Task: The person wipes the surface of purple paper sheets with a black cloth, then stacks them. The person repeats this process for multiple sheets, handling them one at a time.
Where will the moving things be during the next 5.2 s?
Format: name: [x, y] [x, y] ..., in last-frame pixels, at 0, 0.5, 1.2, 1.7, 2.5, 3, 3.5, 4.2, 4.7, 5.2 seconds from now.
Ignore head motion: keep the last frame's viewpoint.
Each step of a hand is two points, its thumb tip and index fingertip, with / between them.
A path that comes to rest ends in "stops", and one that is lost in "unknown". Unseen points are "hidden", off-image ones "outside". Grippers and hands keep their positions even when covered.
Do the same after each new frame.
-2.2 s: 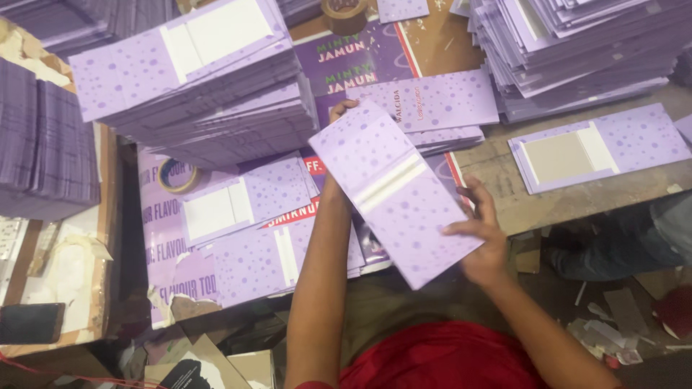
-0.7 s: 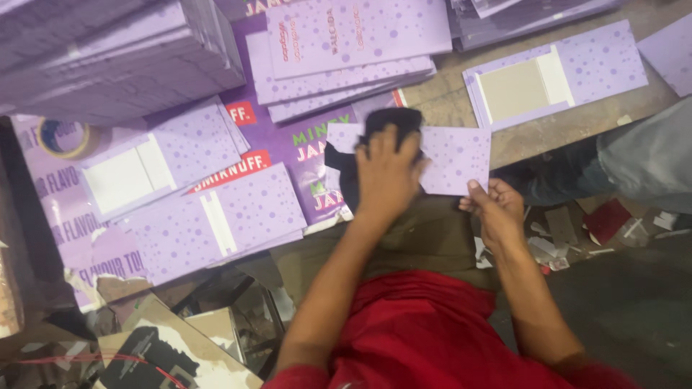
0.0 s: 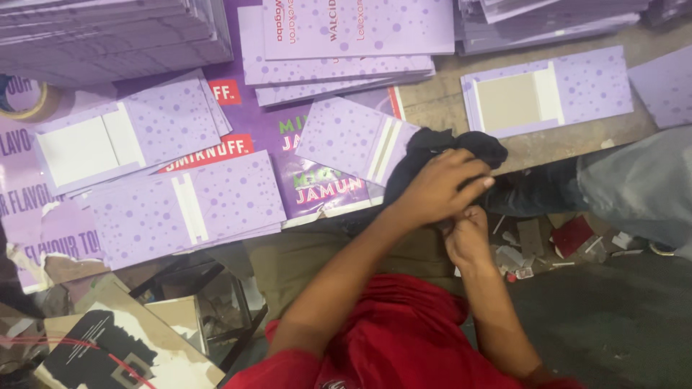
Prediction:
black cloth: [438, 157] [387, 161] [383, 286] [385, 280] [386, 266] [390, 261] [382, 264] [331, 196] [335, 216] [324, 225]
purple dotted sheet with narrow white strip: [384, 151] [384, 151] [441, 169] [198, 213] [204, 223] stops
purple printed sheet with white panel: [357, 26] [357, 26] [357, 26] [357, 26] [344, 32] [347, 50] [333, 29] [416, 138] [387, 164] [387, 171]
purple printed sheet with white panel: hidden hidden hidden hidden hidden hidden hidden [414, 140] [384, 165] [371, 171]
left hand: [490, 185]/[490, 172] [454, 171]/[433, 151] [384, 262]/[388, 281] [386, 248]/[401, 240] [383, 236]/[394, 258] [387, 228]/[398, 249] [379, 231]/[390, 254] [386, 194]/[354, 181] [388, 211]/[371, 197] [379, 214]/[366, 206]
right hand: [450, 198]/[441, 199] [459, 194]/[442, 195] [526, 203]/[508, 184] [259, 176]/[249, 180] [374, 82]/[348, 0] [367, 87]/[349, 11] [359, 74]/outside [449, 155]/[400, 117] [396, 184]/[379, 134] [394, 192]/[372, 145]

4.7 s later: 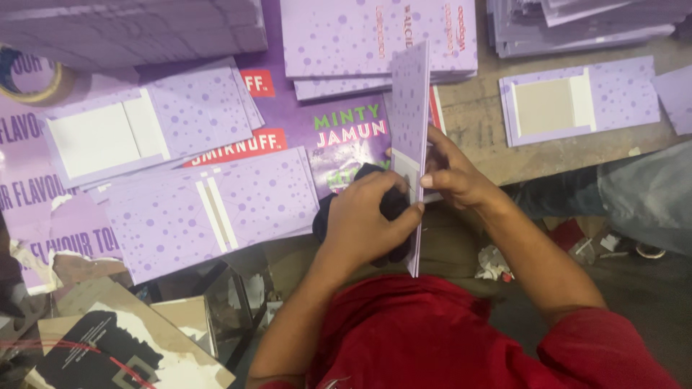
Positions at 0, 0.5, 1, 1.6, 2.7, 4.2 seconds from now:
black cloth: [362, 211] [349, 220] [362, 249] [277, 62] [344, 133] [388, 266]
purple printed sheet with white panel: [418, 157] [411, 163] [433, 153] [424, 188] [407, 160] [346, 167]
purple printed sheet with white panel: [408, 157] [396, 163] [347, 157] outside [383, 44] [383, 44]
left hand: [421, 207]/[401, 192] [411, 210]/[393, 201] [363, 185]/[367, 180] [391, 6]/[381, 7] [389, 127]/[362, 106] [384, 244]/[391, 240]
right hand: [426, 179]/[403, 123] [421, 187]/[393, 134] [457, 162]/[439, 143] [431, 179]/[414, 157] [442, 216]/[449, 156] [442, 230]/[413, 191]

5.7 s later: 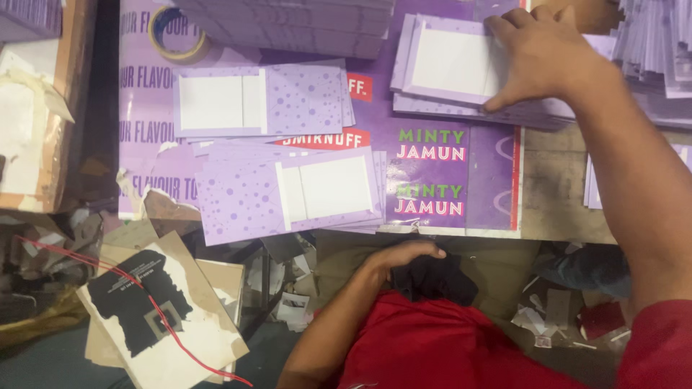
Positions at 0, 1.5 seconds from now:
black cloth: [432, 279] [423, 168]
purple printed sheet with white panel: [489, 67] [517, 192]
left hand: [439, 253]/[442, 262] [467, 143]/[456, 134]
right hand: [491, 113]/[493, 20] [529, 220]/[523, 205]

